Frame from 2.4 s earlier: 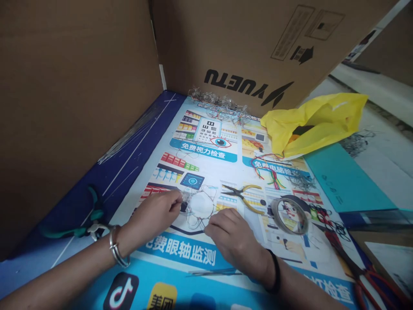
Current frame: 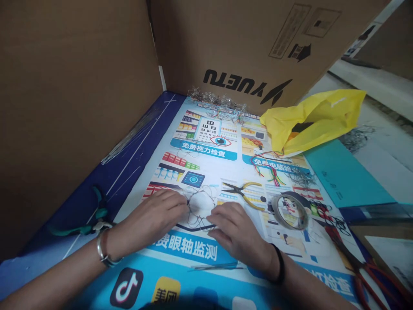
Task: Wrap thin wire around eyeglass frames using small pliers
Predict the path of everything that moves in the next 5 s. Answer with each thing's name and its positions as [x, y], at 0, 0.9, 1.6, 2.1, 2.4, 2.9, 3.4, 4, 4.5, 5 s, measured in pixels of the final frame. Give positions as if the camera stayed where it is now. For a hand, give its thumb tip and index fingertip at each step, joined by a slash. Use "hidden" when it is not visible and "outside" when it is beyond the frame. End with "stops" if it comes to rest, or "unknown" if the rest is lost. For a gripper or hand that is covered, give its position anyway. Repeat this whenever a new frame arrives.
thin silver wire loop frame: [201, 209] [204, 210] [208, 207] [209, 204] [208, 204] [209, 204] [208, 204] [213, 205] [213, 206] [208, 208]
left hand: [180, 216]/[188, 215] [186, 219]/[192, 195] [196, 216]/[197, 203] [198, 216]/[202, 199] [200, 218]/[206, 194] [202, 217]/[209, 193] [203, 215]/[206, 190] [207, 215]/[216, 193] [203, 213]/[212, 205] [201, 213]/[207, 212]
right hand: [213, 229]/[208, 219] [213, 229]/[214, 196] [213, 224]/[214, 202] [216, 218]/[221, 191] [217, 217]/[220, 189] [214, 216]/[214, 190] [222, 212]/[219, 193] [224, 201]/[220, 185] [224, 203]/[222, 206] [215, 201]/[215, 205]

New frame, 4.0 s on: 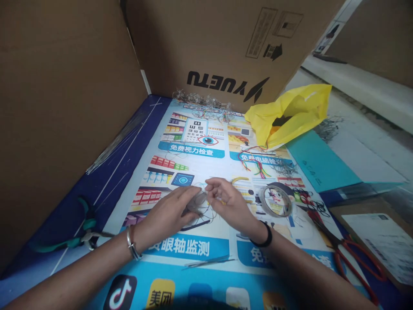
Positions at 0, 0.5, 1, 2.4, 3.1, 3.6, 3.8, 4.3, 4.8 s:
left hand: [197, 213]/[204, 192] [193, 213]/[201, 203] [190, 212]/[196, 210] [189, 207]/[200, 201] [190, 197]/[196, 193] [192, 192]/[197, 191] [192, 194]/[197, 192] [191, 194]/[196, 192] [192, 205]/[205, 194]
right hand: [212, 198]/[207, 183] [214, 200]/[212, 203] [204, 200]/[205, 204] [213, 198]/[209, 200] [205, 196]/[206, 199] [212, 198]/[210, 201] [209, 198]/[206, 188] [213, 197]/[211, 201] [215, 202]/[212, 205]

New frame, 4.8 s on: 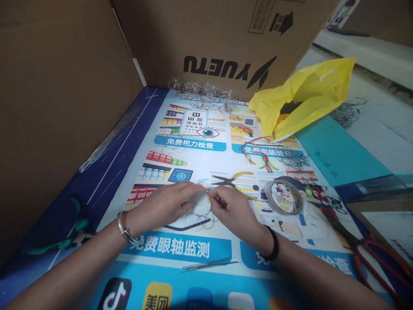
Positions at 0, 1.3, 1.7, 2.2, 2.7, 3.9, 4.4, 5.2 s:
thin silver wire loop frame: [201, 206] [203, 211] [206, 213] [206, 208] stops
left hand: [190, 203]/[204, 191] [195, 199]/[199, 201] [201, 197]/[202, 199] [199, 198]/[200, 200] [202, 197]/[208, 195] [202, 202]/[206, 204] [200, 201]/[206, 202] [199, 201]/[209, 199]
right hand: [215, 199]/[212, 202] [214, 202]/[213, 207] [215, 202]/[214, 206] [214, 206]/[211, 197] [214, 206]/[212, 189] [210, 215]/[206, 193] [212, 212]/[205, 193] [214, 205]/[210, 203]

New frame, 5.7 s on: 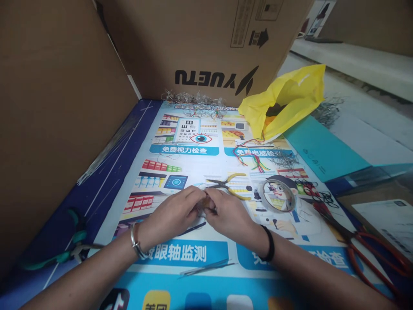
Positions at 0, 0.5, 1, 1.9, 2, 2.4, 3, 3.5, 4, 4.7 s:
thin silver wire loop frame: [203, 209] [205, 204] [205, 205] [204, 207] [205, 208] [205, 209] [207, 214] [209, 217] [208, 219] [205, 214]
left hand: [194, 208]/[206, 205] [196, 204]/[202, 199] [185, 192]/[187, 188] [186, 188]/[185, 191] [186, 189]/[185, 192] [188, 191]/[186, 193] [193, 195]/[191, 197] [199, 202]/[200, 205] [194, 204]/[192, 206] [195, 199]/[193, 201]
right hand: [210, 208]/[206, 202] [210, 208]/[204, 193] [227, 203]/[223, 201] [216, 206]/[216, 194] [215, 206]/[215, 193] [216, 195]/[214, 197] [217, 198]/[217, 201] [222, 206]/[214, 205] [220, 201]/[222, 209] [217, 210]/[213, 214]

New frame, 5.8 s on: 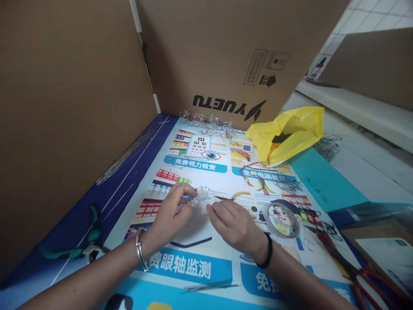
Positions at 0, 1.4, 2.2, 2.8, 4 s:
thin silver wire loop frame: [203, 201] [194, 208] [194, 213] stops
left hand: [191, 202]/[197, 197] [186, 200]/[183, 208] [189, 202]/[186, 210] [187, 201]/[185, 206] [190, 218]/[183, 226]
right hand: [214, 217]/[205, 211] [210, 216]/[200, 213] [204, 222]/[203, 225] [202, 221]/[204, 225] [201, 220]/[204, 226]

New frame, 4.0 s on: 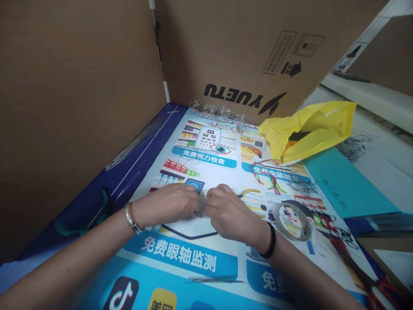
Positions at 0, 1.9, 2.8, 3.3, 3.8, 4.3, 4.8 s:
left hand: [197, 210]/[190, 217] [196, 207]/[197, 213] [195, 209]/[191, 212] [196, 204]/[193, 211] [193, 201]/[190, 209] [191, 197]/[196, 201] [188, 193]/[195, 196]
right hand: [209, 214]/[211, 219] [212, 208]/[212, 213] [210, 208]/[212, 213] [213, 206]/[208, 208] [213, 205]/[203, 204] [210, 215]/[204, 207] [205, 207]/[206, 211]

